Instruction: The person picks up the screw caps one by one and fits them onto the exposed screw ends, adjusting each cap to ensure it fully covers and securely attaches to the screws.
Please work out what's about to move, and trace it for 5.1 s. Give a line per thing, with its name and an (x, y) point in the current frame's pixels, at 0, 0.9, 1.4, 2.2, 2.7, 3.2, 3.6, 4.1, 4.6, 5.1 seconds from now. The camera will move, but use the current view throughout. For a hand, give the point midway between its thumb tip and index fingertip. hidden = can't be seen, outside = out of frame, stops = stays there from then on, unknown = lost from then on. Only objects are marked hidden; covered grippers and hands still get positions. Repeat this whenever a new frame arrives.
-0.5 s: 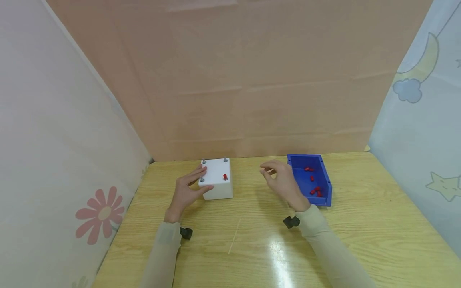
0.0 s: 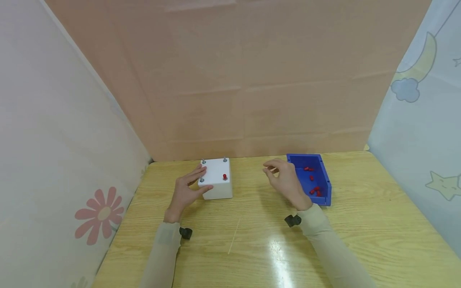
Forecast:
right hand: (267, 169) (275, 168) (285, 166) (290, 165) (294, 164) (299, 164) (302, 166) (306, 169) (305, 175) (308, 180)

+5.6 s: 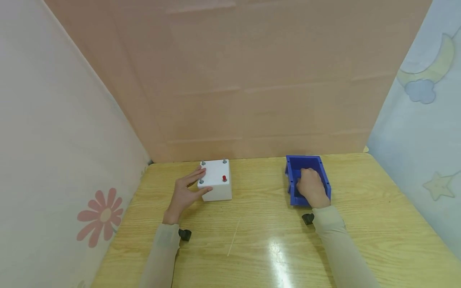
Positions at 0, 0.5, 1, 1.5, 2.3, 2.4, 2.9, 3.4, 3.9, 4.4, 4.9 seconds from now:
right hand: (306, 180) (306, 178) (309, 183) (310, 181) (309, 181) (309, 182) (308, 180) (307, 177) (307, 173) (306, 167) (306, 166)

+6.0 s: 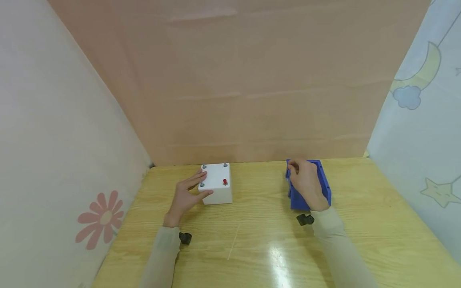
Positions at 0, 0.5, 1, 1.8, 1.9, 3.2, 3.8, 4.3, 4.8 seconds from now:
red screw cap: (288, 168) (282, 168) (277, 168) (268, 169) (268, 169) (253, 169) (249, 170) (244, 170) (240, 170)
right hand: (294, 165) (286, 165) (281, 167) (272, 167) (272, 167) (255, 167) (252, 168) (246, 168) (243, 168)

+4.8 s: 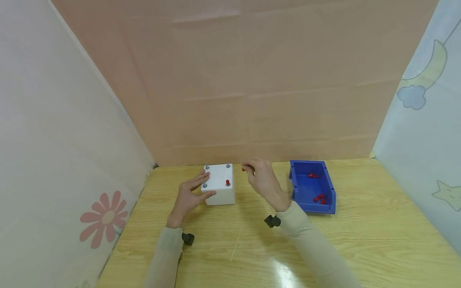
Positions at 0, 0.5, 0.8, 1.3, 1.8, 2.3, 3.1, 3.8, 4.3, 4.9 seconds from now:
red screw cap: (243, 170) (239, 169) (236, 169) (233, 169) (230, 169) (226, 169) (220, 170) (215, 172) stops
right hand: (246, 168) (241, 167) (238, 167) (234, 167) (232, 167) (228, 167) (221, 169) (216, 170) (215, 171) (213, 172)

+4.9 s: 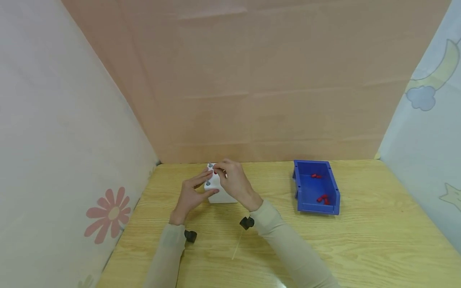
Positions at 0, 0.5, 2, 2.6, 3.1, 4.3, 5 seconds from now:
red screw cap: (215, 172) (213, 173) (209, 177) (207, 177) stops
right hand: (216, 171) (215, 172) (208, 175) (207, 177) stops

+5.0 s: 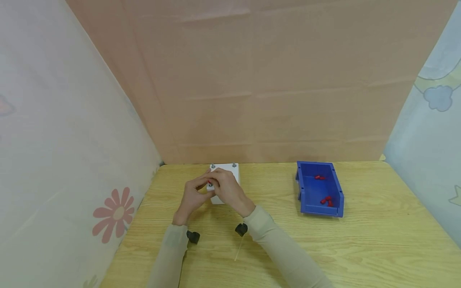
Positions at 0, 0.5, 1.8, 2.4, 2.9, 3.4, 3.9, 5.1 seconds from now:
right hand: (208, 180) (208, 180) (209, 180) (209, 182) (209, 182) (208, 183) (210, 184) (226, 184)

